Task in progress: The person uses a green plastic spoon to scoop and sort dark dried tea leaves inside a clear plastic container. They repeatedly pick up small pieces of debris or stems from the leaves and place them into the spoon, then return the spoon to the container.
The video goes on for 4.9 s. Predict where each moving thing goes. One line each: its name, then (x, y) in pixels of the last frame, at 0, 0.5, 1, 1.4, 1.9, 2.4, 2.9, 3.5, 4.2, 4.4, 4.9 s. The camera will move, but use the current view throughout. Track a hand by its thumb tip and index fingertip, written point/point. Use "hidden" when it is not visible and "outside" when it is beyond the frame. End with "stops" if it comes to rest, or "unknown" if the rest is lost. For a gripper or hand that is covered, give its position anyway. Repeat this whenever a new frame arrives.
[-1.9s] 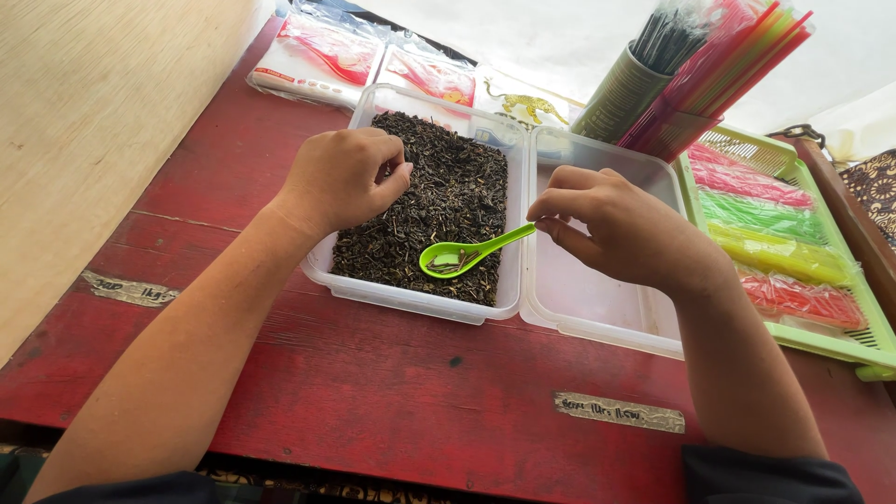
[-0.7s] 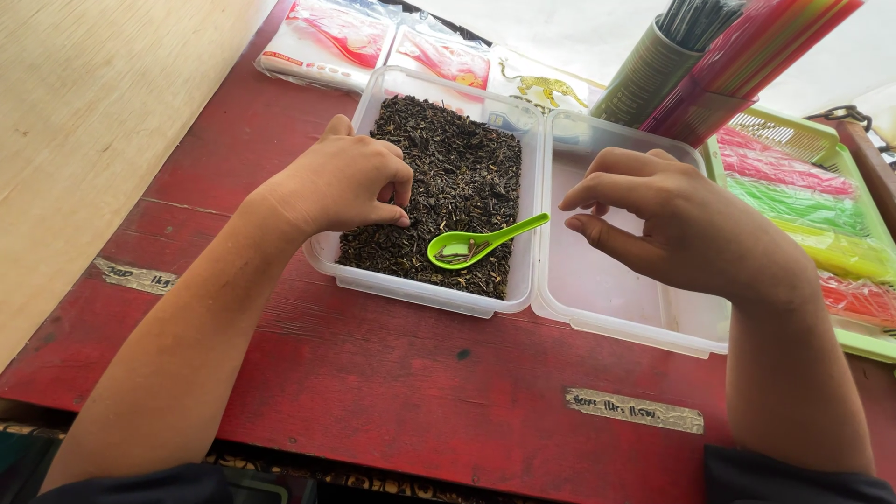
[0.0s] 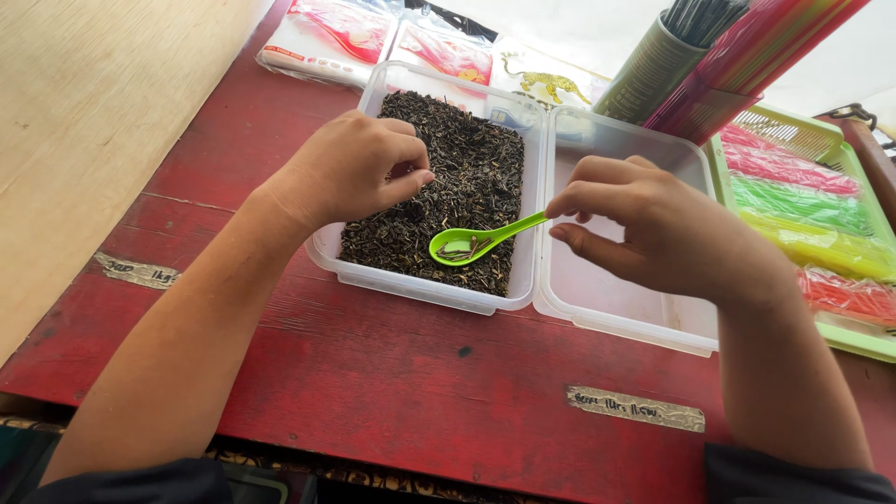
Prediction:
thin dried tea stem: hidden (500, 225) (509, 216) (514, 211) (552, 209) hidden hidden hidden hidden hidden hidden
left hand: (426, 176)/(416, 179) (487, 227)/(480, 232) (504, 212)/(501, 218) (503, 213)/(500, 221) (443, 194)/(415, 201) (409, 243)/(412, 230) (412, 250)/(402, 242) (407, 235)/(404, 230) (417, 211)/(404, 211) (416, 199)/(399, 205) (441, 178)/(430, 181)
right hand: (558, 235)/(547, 226) (510, 229)/(509, 223) (515, 221)/(519, 227) (526, 212)/(529, 213) (563, 215)/(564, 214) (562, 215)/(566, 212) (566, 210)/(566, 208) (553, 220)/(558, 215) (555, 222)/(559, 215) (555, 223)/(556, 216) (546, 218)/(553, 213)

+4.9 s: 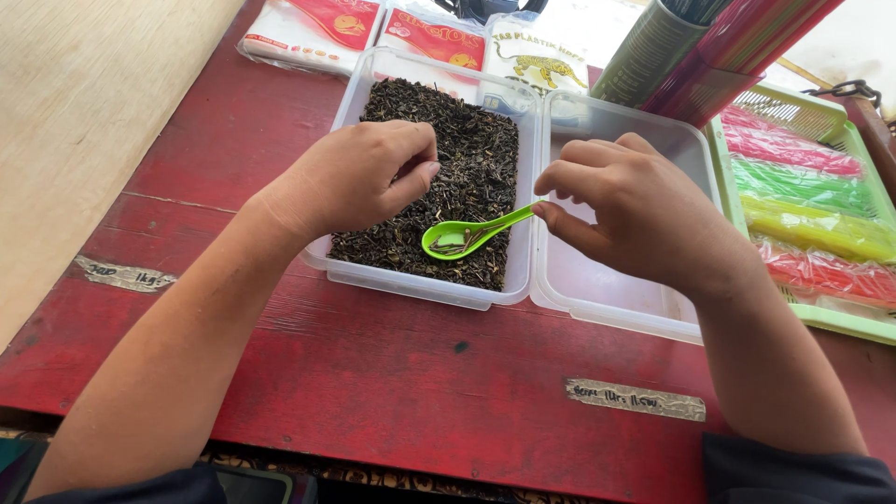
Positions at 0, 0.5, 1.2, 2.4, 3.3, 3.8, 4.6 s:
thin dried tea stem: hidden (500, 211) (546, 201) hidden hidden hidden hidden
left hand: (429, 170)/(418, 173) (480, 201)/(471, 210) (392, 158)/(386, 163) (395, 138)/(392, 136) (420, 138)/(422, 143) (431, 146)/(451, 149) (437, 140)/(439, 145)
right hand: (538, 209)/(546, 203) (508, 212)/(516, 215) (563, 206)/(569, 205) (536, 211)/(539, 209) (495, 393)/(494, 394) (493, 381)/(496, 383) (494, 380)/(497, 382)

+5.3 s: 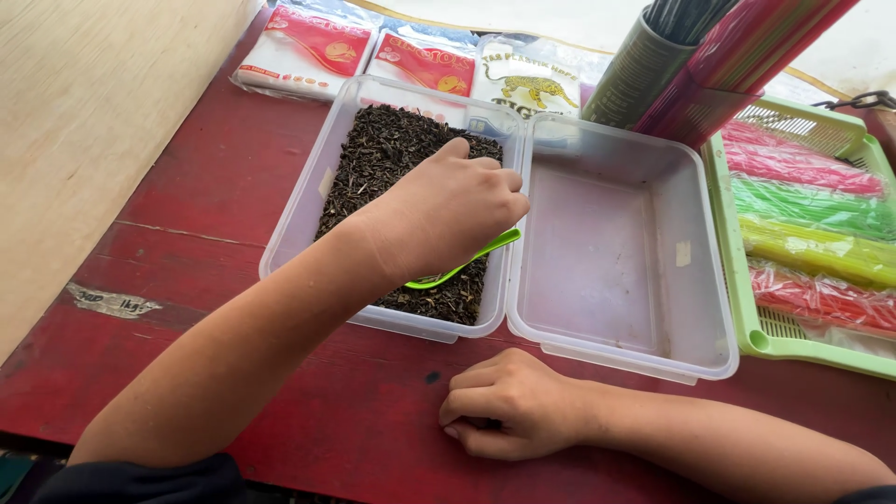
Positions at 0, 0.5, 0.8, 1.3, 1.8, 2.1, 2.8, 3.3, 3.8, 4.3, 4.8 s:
left hand: (487, 215)/(491, 228) (515, 229)/(526, 225) (506, 192)/(501, 188) (347, 148)/(341, 156) (355, 156)/(351, 168) (354, 142)/(355, 151) (351, 139)/(350, 145) (345, 145)/(342, 147) (361, 186)/(348, 192) (354, 188)/(346, 191) (360, 169)/(345, 166)
right hand: (451, 424)/(450, 426) (455, 425)/(455, 427) (454, 426)/(453, 426) (461, 460)/(468, 454) (518, 180)/(527, 180) (483, 141)/(490, 145) (469, 143)/(461, 142) (459, 167)/(460, 165) (455, 169)/(459, 168) stops

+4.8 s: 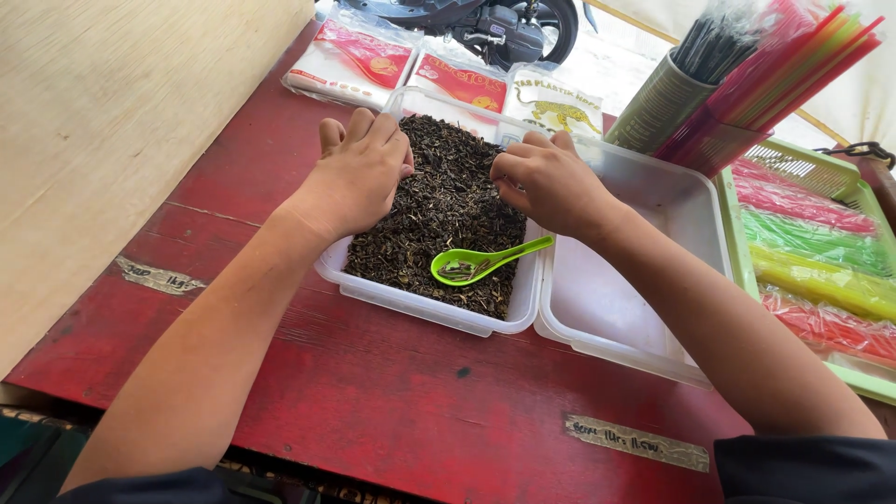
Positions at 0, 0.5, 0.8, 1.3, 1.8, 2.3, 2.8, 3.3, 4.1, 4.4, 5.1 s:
left hand: (408, 172)/(394, 168) (439, 178)/(425, 178) (474, 201)/(457, 197) (472, 183)/(465, 195) (426, 160)/(424, 168) (420, 161)/(418, 168) (418, 159)/(414, 167) (420, 169)/(411, 179) (385, 187)/(390, 180) (390, 190)/(395, 179) (397, 183)/(386, 188)
right hand: (495, 185)/(502, 182) (479, 194)/(492, 183) (488, 216)/(507, 210) (568, 231)/(572, 232) (581, 238)/(596, 246) (572, 235)/(579, 242) (573, 233)/(579, 238) (601, 239)/(604, 241) (635, 233)/(631, 233) (643, 233)/(638, 233) (636, 237)/(636, 232)

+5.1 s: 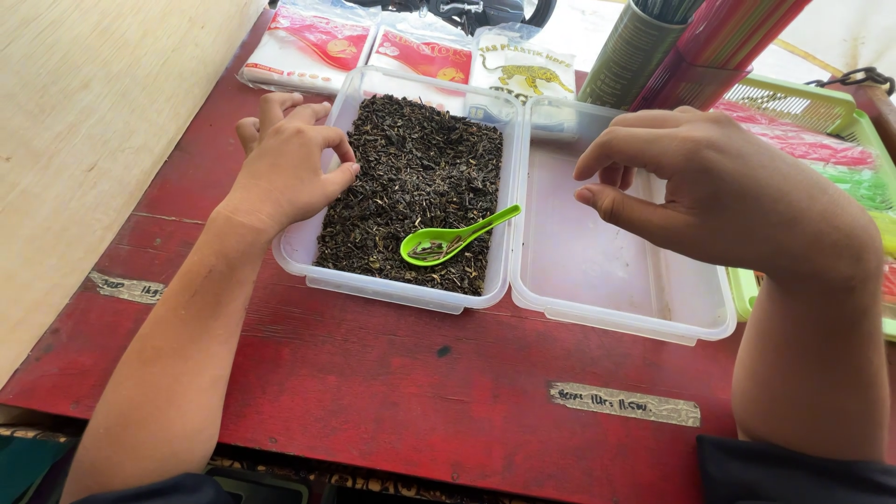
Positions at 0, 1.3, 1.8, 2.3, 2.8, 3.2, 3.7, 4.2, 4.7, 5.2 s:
left hand: (358, 168)/(348, 175) (445, 198)/(440, 196) (451, 214)/(445, 207) (366, 122)/(375, 123) (365, 129)/(365, 142) (367, 133)/(364, 146) (369, 138)/(366, 147) stops
right hand: (585, 197)/(586, 192) (499, 266)/(463, 227) (500, 250)/(470, 228) (520, 236)/(517, 232) (535, 217)/(540, 225) (531, 220)/(532, 225) (520, 232)/(503, 213) (506, 238)/(519, 238) (492, 225)/(508, 226) (501, 233)/(517, 237)

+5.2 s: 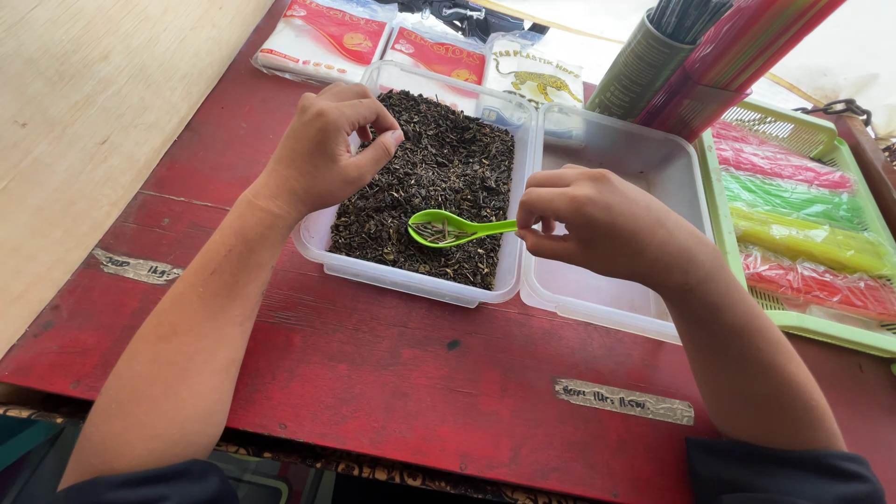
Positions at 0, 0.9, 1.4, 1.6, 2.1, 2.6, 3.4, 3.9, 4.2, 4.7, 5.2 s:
thin dried tea stem: hidden hidden hidden hidden hidden hidden hidden (452, 105) (473, 143) (517, 229) hidden
left hand: (395, 136)/(390, 145) (416, 219)/(383, 206) (407, 156)/(375, 167) (401, 152)/(372, 165) (385, 132)/(358, 150) (387, 133)/(361, 149) (382, 126)/(357, 145) (385, 127)/(359, 149) (386, 129)/(358, 149) stops
right hand: (523, 230)/(539, 234) (520, 241)/(538, 238) (552, 233)/(568, 226) (543, 243)/(547, 233) (531, 244)/(541, 247) (530, 244)/(538, 232) (442, 100)/(434, 89) (464, 107)/(459, 103) (500, 165)/(510, 167) (533, 229)/(542, 229) (540, 239)/(549, 238)

